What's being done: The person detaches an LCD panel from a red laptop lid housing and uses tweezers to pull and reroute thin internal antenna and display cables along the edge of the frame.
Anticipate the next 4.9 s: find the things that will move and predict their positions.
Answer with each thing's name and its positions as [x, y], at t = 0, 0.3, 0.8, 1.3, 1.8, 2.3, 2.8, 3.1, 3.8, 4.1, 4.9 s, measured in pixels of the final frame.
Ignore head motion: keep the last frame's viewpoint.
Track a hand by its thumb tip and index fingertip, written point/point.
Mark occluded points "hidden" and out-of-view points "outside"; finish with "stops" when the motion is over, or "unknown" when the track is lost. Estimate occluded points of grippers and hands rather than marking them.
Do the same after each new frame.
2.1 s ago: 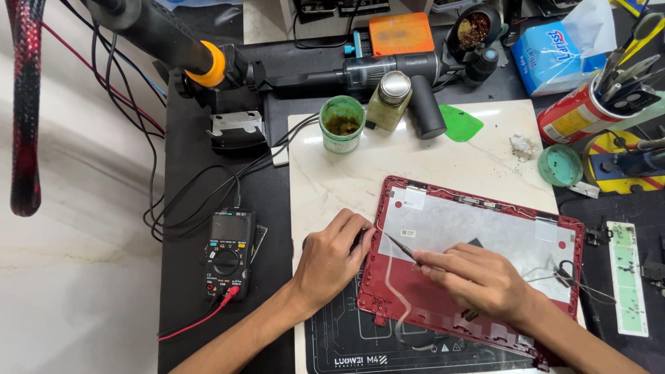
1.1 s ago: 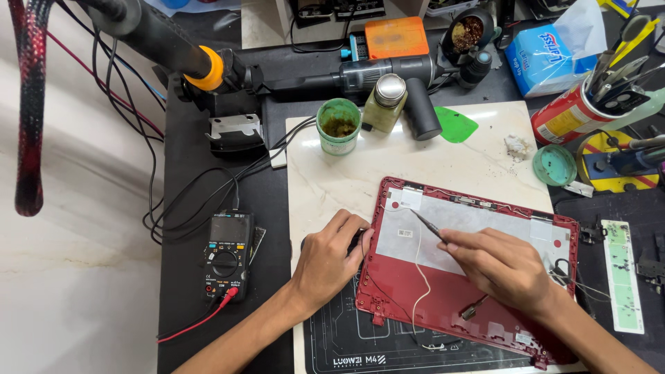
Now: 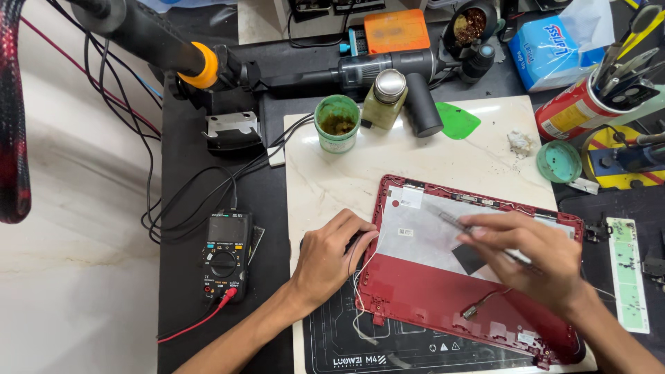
red laptop lid housing: [469, 268] [470, 269] [469, 269] [469, 268] [470, 269] [472, 272] [480, 299] [477, 306] stops
metal tweezers: [480, 236] [427, 252] [418, 248] [427, 239] [435, 238] [442, 249] [445, 294] [446, 295] [424, 266] [418, 257] [421, 253]
thin white antenna cable: [356, 286] [348, 285] [343, 283] [380, 279] [397, 279] [388, 286] [406, 326] [415, 336] [394, 346] [393, 347] [414, 339]
thin black antenna cable: [354, 278] [339, 272] [338, 268] hidden hidden hidden hidden hidden [388, 351] stops
left hand: [375, 236]/[371, 231] [371, 232]/[370, 228] [374, 233]/[371, 225] [376, 239]/[373, 224] [376, 243]/[374, 231] [381, 284]/[379, 271] [378, 316]/[385, 311] [371, 294]/[380, 275] [356, 298]/[359, 287] stops
right hand: [465, 245]/[475, 238] [422, 261]/[428, 252] [417, 255]/[425, 251] [427, 250]/[438, 247] [429, 245]/[441, 242] [436, 256]/[443, 250] [436, 298]/[447, 294] [443, 307]/[448, 293] [426, 263]/[421, 261] [418, 259]/[419, 247] [417, 253]/[425, 246]

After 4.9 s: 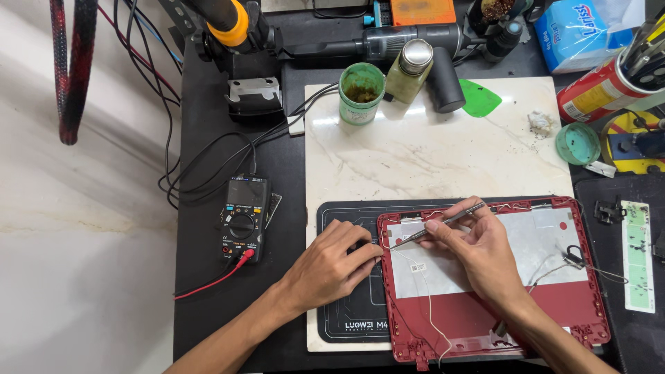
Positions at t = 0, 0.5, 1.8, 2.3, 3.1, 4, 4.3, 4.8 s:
thin white antenna cable: [430, 303] [432, 300] [398, 306] stops

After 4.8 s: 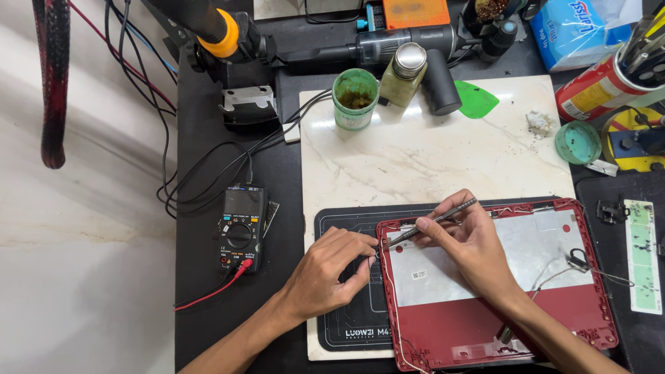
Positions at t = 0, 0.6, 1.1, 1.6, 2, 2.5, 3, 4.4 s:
metal tweezers: [431, 222] [432, 221] [442, 216] [449, 214] [431, 272] [422, 271] [432, 259] [435, 217]
thin white antenna cable: [396, 312] [411, 306] [446, 299] [452, 296] [433, 308] stops
thin black antenna cable: hidden hidden [401, 324] [401, 324] [401, 324] [399, 322] [425, 305] [415, 322]
left hand: [367, 264]/[365, 257] [367, 264]/[365, 259] [368, 265]/[366, 259] [371, 262]/[370, 255] [368, 258]/[371, 251] [370, 259]/[373, 248] [376, 271]/[382, 253] [373, 233]/[375, 224]
right hand: [425, 224]/[436, 214] [430, 221]/[440, 214] [440, 214]/[453, 206] [445, 215]/[460, 205] [421, 276]/[434, 266] [413, 275]/[422, 270] [420, 267]/[436, 262] [426, 225]/[439, 214]

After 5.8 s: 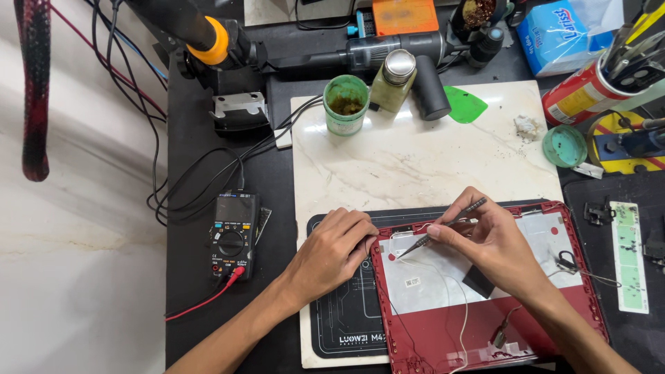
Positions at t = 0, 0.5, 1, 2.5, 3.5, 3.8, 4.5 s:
metal tweezers: [442, 229] [457, 226] [490, 206] [459, 253] [467, 268] [472, 270] [501, 241]
thin white antenna cable: [464, 301] [475, 298] [480, 295] [406, 302] [419, 301] [411, 300] [406, 298]
left hand: [372, 244]/[372, 234] [376, 247]/[375, 234] [374, 252]/[376, 235] [395, 238]/[395, 229] [410, 247]/[406, 226] [408, 248]/[406, 234] [405, 246]/[414, 230]
right hand: [436, 230]/[447, 222] [452, 230]/[460, 221] [481, 212]/[493, 204] [448, 257]/[460, 248] [456, 267]/[472, 264] [462, 271]/[479, 266] [488, 248]/[503, 237]

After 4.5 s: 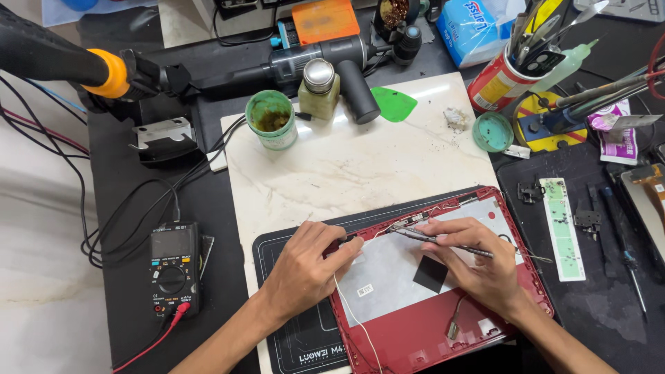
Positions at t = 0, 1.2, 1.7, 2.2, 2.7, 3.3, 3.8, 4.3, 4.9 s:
metal tweezers: [442, 241] [450, 209] [440, 206] [438, 208] [443, 216] [448, 216] [450, 215] [454, 213] [465, 212]
thin white antenna cable: [353, 315] [402, 297] [403, 294] [403, 295] [409, 300] [392, 303] [403, 286] [410, 277] [412, 276]
left hand: [352, 259]/[357, 242] [375, 240]/[376, 221] [355, 246]/[370, 222] [360, 243]/[374, 220] [351, 258]/[370, 219] [360, 255]/[373, 233] [401, 230]/[399, 225] [410, 211]/[406, 213] [415, 208]/[411, 210]
right hand: [431, 249]/[442, 237] [449, 214]/[453, 205] [439, 211]/[441, 201] [440, 213]/[438, 203] [443, 218]/[444, 211] [446, 220]/[448, 213] [447, 219]/[449, 211] [446, 218]/[449, 209] [461, 219]/[467, 207]

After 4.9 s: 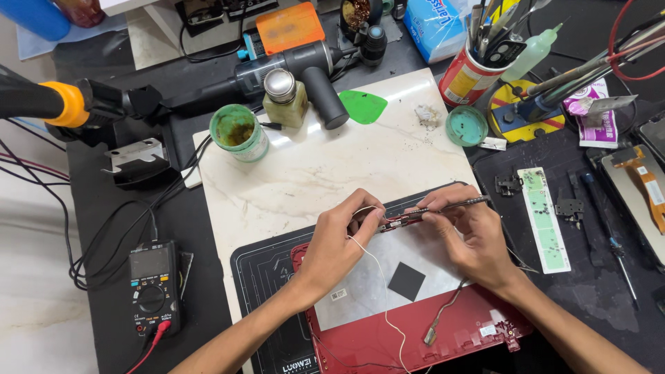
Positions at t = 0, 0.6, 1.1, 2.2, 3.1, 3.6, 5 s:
metal tweezers: [434, 211] [436, 212] [441, 206] [447, 206] [461, 195] [484, 180] [474, 187]
thin white antenna cable: [383, 280] [398, 286] [400, 287] [411, 281] [412, 281] [409, 279] [408, 289]
thin black antenna cable: [348, 365] [342, 347] [344, 343] [349, 339] [349, 338] stops
left hand: [381, 212]/[379, 214] [391, 233]/[388, 218] [389, 231]/[389, 222] [397, 220]/[398, 216] [396, 221]/[401, 217] [399, 212]/[402, 210] [414, 223]/[414, 216]
right hand: [431, 218]/[435, 206] [439, 217]/[438, 207] [442, 211]/[442, 204] [441, 211]/[447, 204] [450, 203]/[456, 195] [467, 189]/[474, 180] [465, 200]/[469, 190]

